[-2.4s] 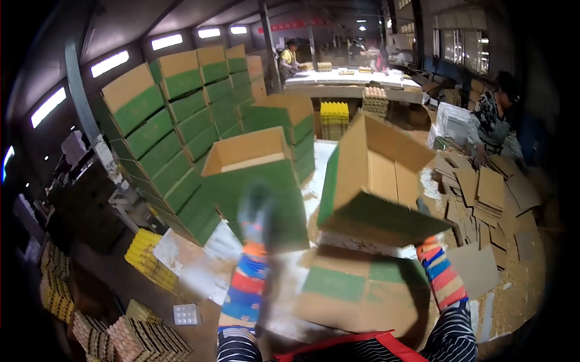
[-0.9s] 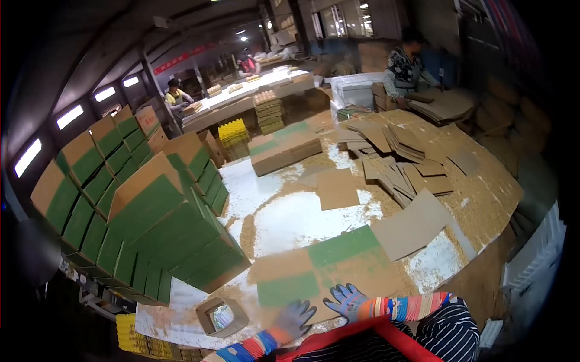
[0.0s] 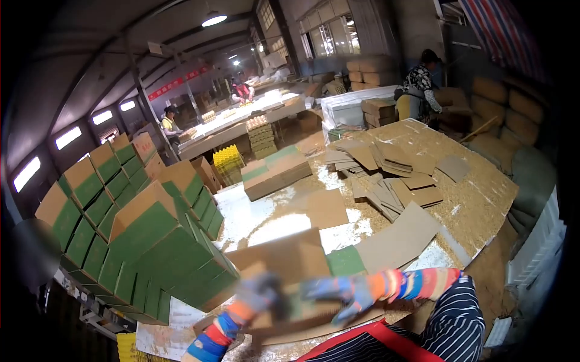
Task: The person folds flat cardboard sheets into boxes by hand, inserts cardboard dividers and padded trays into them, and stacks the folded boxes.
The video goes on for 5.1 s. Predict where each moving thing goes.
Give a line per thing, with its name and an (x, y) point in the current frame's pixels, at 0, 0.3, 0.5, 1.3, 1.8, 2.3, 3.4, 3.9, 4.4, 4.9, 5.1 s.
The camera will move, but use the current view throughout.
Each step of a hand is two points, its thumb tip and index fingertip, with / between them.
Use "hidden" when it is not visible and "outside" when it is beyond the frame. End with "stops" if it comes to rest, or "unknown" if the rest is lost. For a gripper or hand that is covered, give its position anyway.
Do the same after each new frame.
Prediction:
green and brown cardboard box: (285, 285) (281, 282) (285, 293) (297, 285) (310, 278) (302, 281) (308, 298) (310, 291) (309, 285) stops
white foam tray with husk padding: hidden hidden hidden (461, 227) (467, 229) (455, 254) (308, 275) (296, 281) (306, 287) (314, 285) (314, 285)
left hand: (268, 295)/(271, 281) (255, 288)/(229, 262) (263, 293)/(223, 268) (242, 292)/(247, 286) (256, 264)/(261, 262) (248, 281)/(253, 278) (250, 273)/(251, 268) (258, 269)/(252, 261) (224, 332)/(219, 327) (201, 309)/(197, 307) (264, 286)/(259, 268)
right hand: (335, 312)/(309, 292) (310, 276)/(302, 259) (304, 264)/(301, 248) (351, 303)/(351, 270) (471, 247)/(477, 252) (468, 268)/(464, 265) (351, 258)/(346, 253) (331, 264)/(329, 265) (334, 277)/(328, 268) (399, 238)/(410, 220) (394, 238)/(402, 224)

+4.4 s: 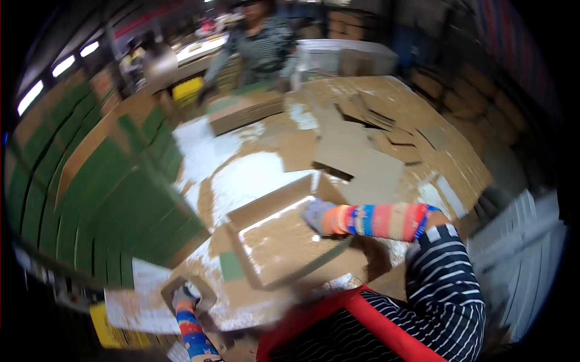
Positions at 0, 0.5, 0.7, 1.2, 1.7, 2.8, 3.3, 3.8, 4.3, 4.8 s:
green and brown cardboard box: (288, 233) (288, 233) (288, 233) (288, 233) (288, 233) (157, 72) (77, 147) (67, 154) stops
green and brown cardboard box: hidden hidden hidden hidden hidden (275, 246) (275, 246) (274, 248) (289, 269) (288, 252)
white foam tray with husk padding: (285, 240) (298, 238) stops
brown cardboard divider sheet: hidden (382, 176) (374, 179) (281, 215) (298, 242) hidden hidden hidden hidden hidden
left hand: (193, 293)/(187, 287) (167, 272)/(162, 269) (246, 243)/(239, 221) (207, 257)/(201, 240) (274, 260)/(266, 238) (72, 224)/(59, 219) (83, 215)/(71, 216) (278, 283)/(279, 264) (269, 272)/(272, 256) (237, 238)/(231, 206)
right hand: (316, 229)/(309, 217) (383, 192)/(394, 176) (374, 191)/(382, 178) (335, 209)/(328, 210) (329, 212)/(311, 199) (222, 76)/(207, 79) (128, 127)/(129, 121) (287, 239)/(288, 217) (338, 233)/(329, 218) (349, 238)/(350, 219)

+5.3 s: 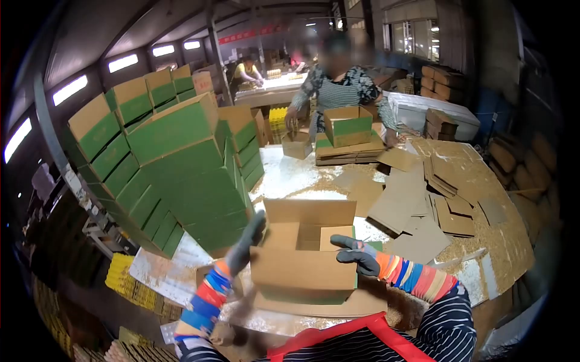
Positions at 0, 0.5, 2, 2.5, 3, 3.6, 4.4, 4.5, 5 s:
green and brown cardboard box: (304, 253) (307, 264) (317, 263) (321, 261) (326, 262) (325, 265) (330, 261) stops
white foam tray with husk padding: hidden hidden (429, 288) (419, 291) (390, 189) (318, 265) (352, 235) stops
brown cardboard divider sheet: hidden hidden hidden hidden hidden hidden (399, 208) (401, 209) (376, 187)
left hand: (264, 238)/(269, 218) (275, 245)/(274, 247) (272, 238)/(271, 223) (273, 243)/(274, 225) (283, 243)/(276, 218) (280, 234)/(276, 227) (212, 268)/(211, 264) (208, 266)/(209, 263) (304, 255)/(305, 237)
right hand: (341, 258)/(332, 243) (343, 257)/(346, 231) (443, 271)/(453, 265) (427, 280)/(434, 265) (408, 178)/(398, 179) (324, 248)/(315, 240) (352, 231)/(350, 221) (387, 207)/(393, 200) (384, 199)/(387, 187)

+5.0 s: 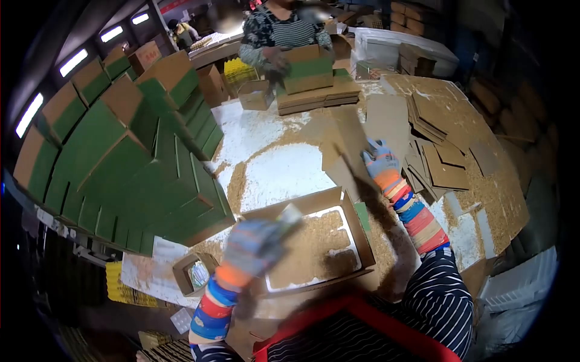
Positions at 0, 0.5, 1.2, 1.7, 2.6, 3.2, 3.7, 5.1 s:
green and brown cardboard box: (306, 243) (302, 243) (296, 194) (107, 62) (71, 112) stops
green and brown cardboard box: hidden hidden (304, 289) (304, 289) (304, 289) (320, 257) (306, 275) (282, 216)
brown cardboard divider sheet: (352, 145) (297, 262) (299, 200) hidden hidden hidden hidden hidden
left hand: (269, 252)/(266, 230) (239, 256)/(250, 246) (221, 218)/(236, 200) (80, 179)/(80, 172) (229, 243)/(209, 212) (320, 300)/(319, 280) (253, 265)/(262, 252) (245, 268)/(236, 254)
right hand: (363, 157)/(366, 141) (316, 253)/(298, 244) (349, 186)/(338, 182) (163, 34)/(153, 50) (234, 315)/(215, 298) (343, 292)/(323, 273) (331, 248)/(321, 213) (334, 242)/(333, 205)

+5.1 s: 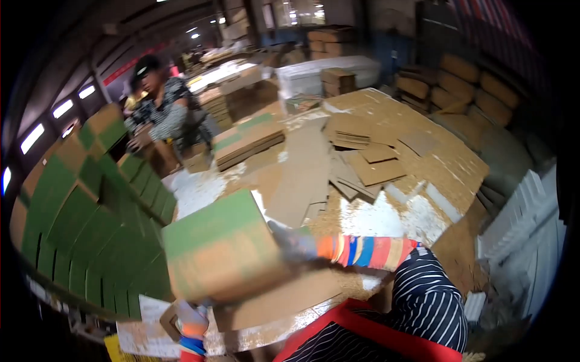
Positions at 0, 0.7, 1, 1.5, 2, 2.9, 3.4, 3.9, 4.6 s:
green and brown cardboard box: (227, 249) (263, 267) (263, 272) (260, 270) (268, 263) stops
white foam tray with husk padding: hidden hidden hidden (347, 232) (319, 168) (264, 278) (278, 267) stops
brown cardboard divider sheet: hidden hidden hidden hidden hidden hidden (381, 159) (346, 171) (351, 207)
small printed card: hidden hidden hidden hidden hidden hidden hidden (184, 246) (262, 257)
left hand: (213, 301)/(203, 291) (214, 279)/(201, 258) (212, 285)/(197, 266) (212, 286)/(201, 262) (222, 267)/(207, 246) (205, 270)/(203, 263) (177, 297)/(175, 294) (181, 268)/(175, 259) (248, 255)/(242, 267)
right hand: (277, 260)/(269, 231) (348, 179)/(351, 175) (333, 188)/(333, 183) (357, 227)/(369, 212) (338, 151)/(327, 151) (259, 257)/(247, 256) (284, 230)/(277, 218) (349, 194)/(345, 192) (369, 203)/(374, 185)

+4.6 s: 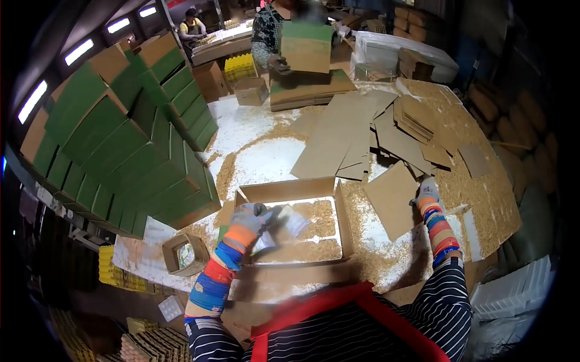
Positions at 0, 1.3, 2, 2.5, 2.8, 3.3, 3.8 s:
green and brown cardboard box: (292, 226) (292, 226) (292, 226) (292, 226) (292, 222) (285, 181) (96, 27)
brown cardboard divider sheet: (396, 199) (305, 116) (320, 173) (288, 225) (277, 234) (273, 183) hidden
brown cardboard divider sheet: hidden hidden (360, 144) (396, 154) (396, 154) (396, 154) hidden
left hand: (277, 211)/(265, 222) (248, 202)/(215, 164) (283, 226)/(306, 223) (256, 254)/(282, 242) (220, 223)/(228, 219) (238, 207)/(237, 186) (68, 140)/(66, 135)
right hand: (411, 201)/(422, 185) (363, 123)/(362, 121) (387, 154)/(393, 153) (309, 252)/(298, 232) (331, 195)/(329, 179) (332, 177)/(323, 173) (113, 7)/(115, 7)

